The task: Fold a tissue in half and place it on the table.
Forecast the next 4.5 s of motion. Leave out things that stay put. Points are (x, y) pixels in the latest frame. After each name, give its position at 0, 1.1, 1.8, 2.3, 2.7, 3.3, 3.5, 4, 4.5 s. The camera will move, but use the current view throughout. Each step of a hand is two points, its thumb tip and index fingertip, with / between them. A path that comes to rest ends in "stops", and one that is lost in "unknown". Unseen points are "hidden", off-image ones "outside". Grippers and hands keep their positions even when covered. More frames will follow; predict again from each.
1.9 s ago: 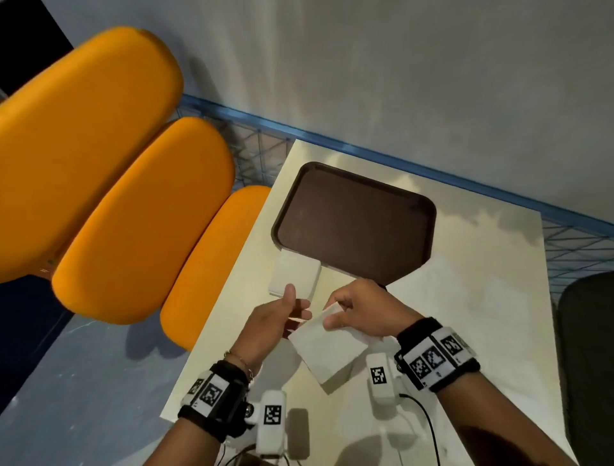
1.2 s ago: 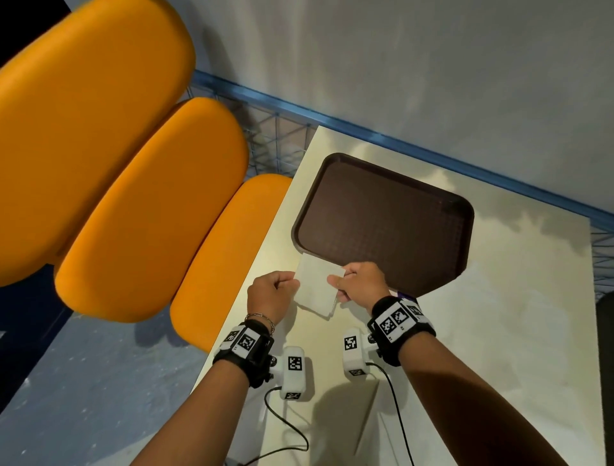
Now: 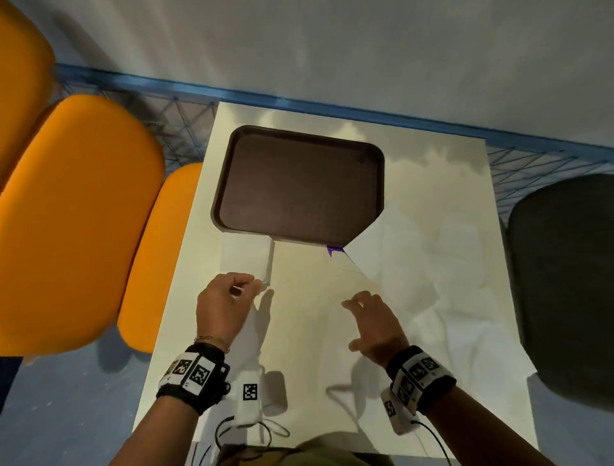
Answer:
white paper tissue: hidden (344, 364) (414, 407) (423, 388) (408, 384) (416, 358) (431, 365) (418, 369) (394, 365)
left hand: (258, 280)/(254, 281) (332, 342)/(331, 343) (359, 339)/(382, 350) (416, 369)/(401, 340) (392, 340)/(401, 338) (400, 352)/(387, 337) (409, 344)/(405, 362) (394, 336)/(392, 373) (373, 335)/(366, 368)
right hand: (348, 345)/(344, 301) (385, 352)/(364, 309) (443, 398)/(422, 396) (454, 432)/(447, 433) (438, 427)/(407, 424) (446, 395)/(486, 382) (436, 376)/(436, 349) (406, 374)/(427, 349) (378, 374)/(404, 345)

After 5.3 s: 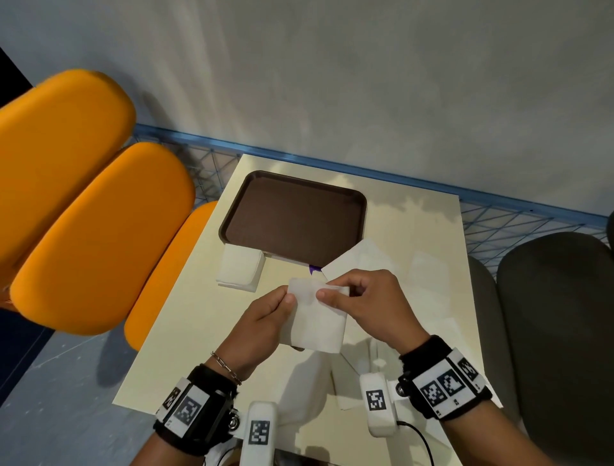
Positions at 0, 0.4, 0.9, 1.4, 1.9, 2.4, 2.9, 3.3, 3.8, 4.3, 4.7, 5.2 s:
white paper tissue: (317, 316) (311, 315) (294, 309) (257, 300) (231, 288) (233, 283) (237, 261) (240, 266) stops
white paper tissue: hidden hidden hidden hidden hidden hidden hidden hidden hidden (275, 332) (275, 332) (303, 350)
left hand: (291, 293)/(312, 295) (285, 294)/(305, 301) (268, 291)/(285, 295) (230, 282)/(230, 303) (207, 275)/(216, 287) (233, 289)/(244, 294) (222, 259)/(221, 267) (225, 264)/(221, 267) (225, 267)/(220, 268) (225, 262)/(218, 266) (287, 352)/(281, 341) (296, 351)/(292, 355)
right hand: (323, 291)/(326, 288) (328, 289)/(332, 276) (308, 295)/(318, 273) (277, 282)/(287, 265) (233, 311)/(245, 287) (235, 274)/(232, 271) (246, 257)/(248, 251) (247, 258)/(250, 251) (255, 261)/(259, 254) (278, 298)/(286, 282) (313, 358)/(311, 316) (303, 347)/(314, 329)

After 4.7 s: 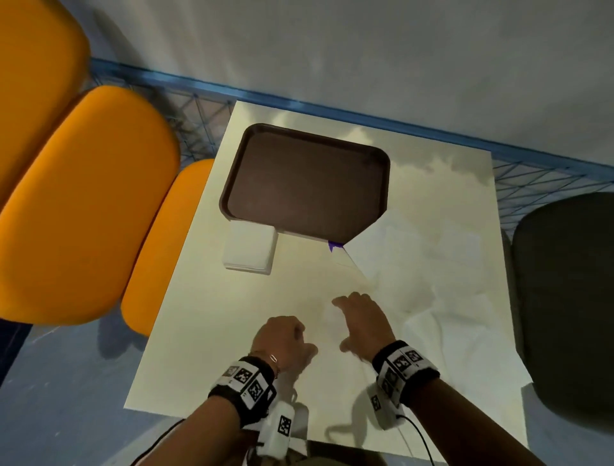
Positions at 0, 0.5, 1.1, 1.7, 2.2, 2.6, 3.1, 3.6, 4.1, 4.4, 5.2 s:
white paper tissue: (332, 336) (352, 366) (503, 416) outside outside outside outside outside outside outside outside
left hand: (314, 343)/(304, 329) (325, 343)/(322, 348) (389, 335)/(383, 334) (400, 337)/(398, 327) (363, 325)/(365, 316) (371, 332)/(379, 336) (432, 385)/(422, 357) (394, 358)/(386, 331) (419, 374)/(408, 330) (413, 375)/(386, 318) (375, 365)/(355, 314)
right hand: (340, 345)/(335, 299) (333, 340)/(343, 317) (434, 294)/(407, 290) (439, 347)/(437, 326) (452, 334)/(431, 336) (444, 363)/(443, 320) (440, 360)/(438, 352) (464, 353)/(464, 352) (478, 356)/(470, 352) (472, 372)/(477, 366) (465, 373)/(460, 349)

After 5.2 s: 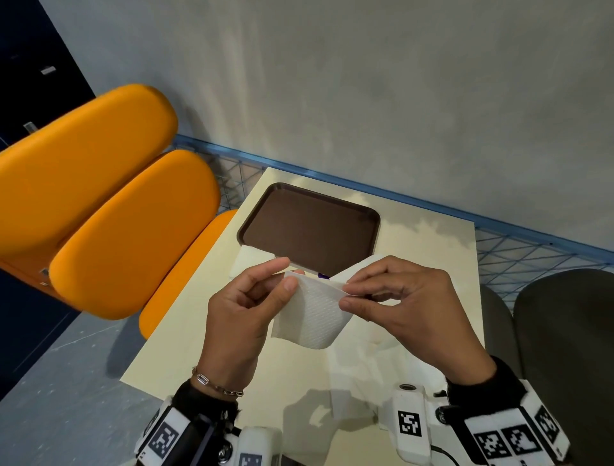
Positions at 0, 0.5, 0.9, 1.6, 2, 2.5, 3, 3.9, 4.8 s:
white paper tissue: (310, 310) (310, 308) (313, 306) (310, 303) (307, 310) (300, 319) (296, 334) (259, 310) (256, 291)
left hand: (288, 286)/(284, 260) (284, 285)/(281, 266) (290, 288)/(283, 257) (288, 280)/(287, 261) (281, 282)/(284, 266) (277, 283)/(278, 267) (273, 284)/(263, 261) (233, 278)/(228, 268) (242, 272)/(253, 285)
right hand: (347, 305)/(346, 289) (347, 303)/(346, 291) (349, 300)/(347, 288) (347, 299)/(344, 283) (348, 300)/(345, 289) (341, 304)/(343, 297) (338, 299)/(345, 289) (279, 315)/(279, 316) (262, 281)/(264, 281)

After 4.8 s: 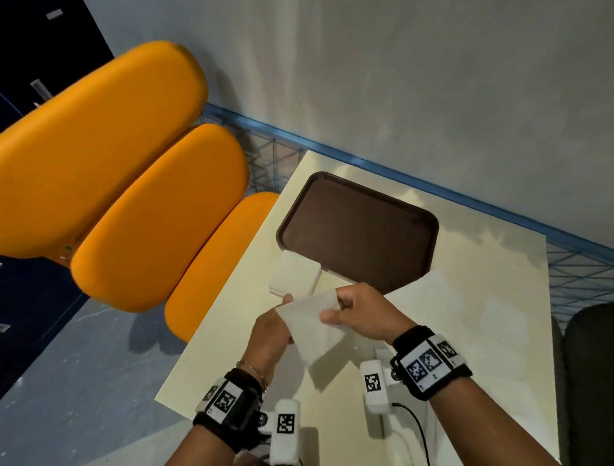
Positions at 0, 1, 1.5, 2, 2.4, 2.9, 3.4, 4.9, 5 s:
white paper tissue: (313, 325) (296, 276) stops
white paper tissue: hidden hidden hidden hidden (404, 398) (404, 398) (406, 361) (404, 406) (406, 405)
left hand: (296, 300)/(307, 314) (276, 282)/(274, 289) (276, 285)/(274, 292) (285, 282)/(270, 278) (367, 369)/(360, 362) (394, 368)/(385, 366) (397, 358)/(393, 358) (373, 395)/(368, 391) (374, 393)/(369, 391)
right hand: (321, 314)/(321, 311) (313, 263)/(311, 261) (309, 263)/(313, 259) (361, 320)/(368, 306) (411, 422)/(421, 387) (400, 416)/(409, 380) (408, 397)/(409, 348) (425, 400)/(429, 403) (424, 401)/(428, 404)

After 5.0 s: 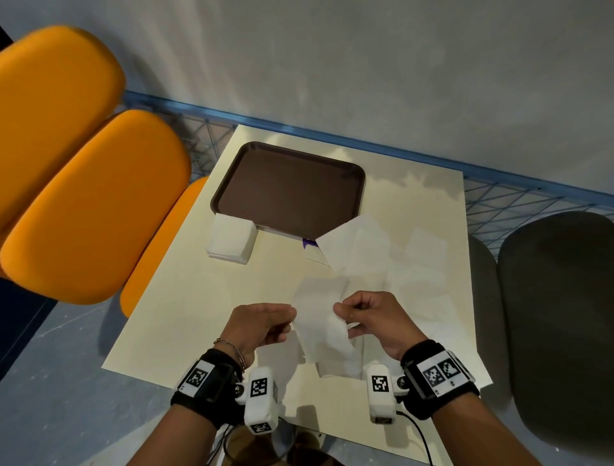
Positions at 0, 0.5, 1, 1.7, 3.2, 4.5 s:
white paper tissue: (321, 317) (301, 307) (319, 305) (316, 305) (297, 309) (304, 305)
white paper tissue: (341, 364) (343, 324) (340, 367) stops
left hand: (295, 313)/(292, 314) (280, 294)/(284, 298) (285, 292)/(286, 297) (284, 300)/(289, 295) (262, 286)/(258, 269) (268, 276)/(271, 266)
right hand: (335, 309)/(340, 311) (347, 309)/(352, 314) (341, 269)/(328, 267) (334, 307)/(327, 295) (309, 284)/(314, 284) (308, 281)/(314, 270)

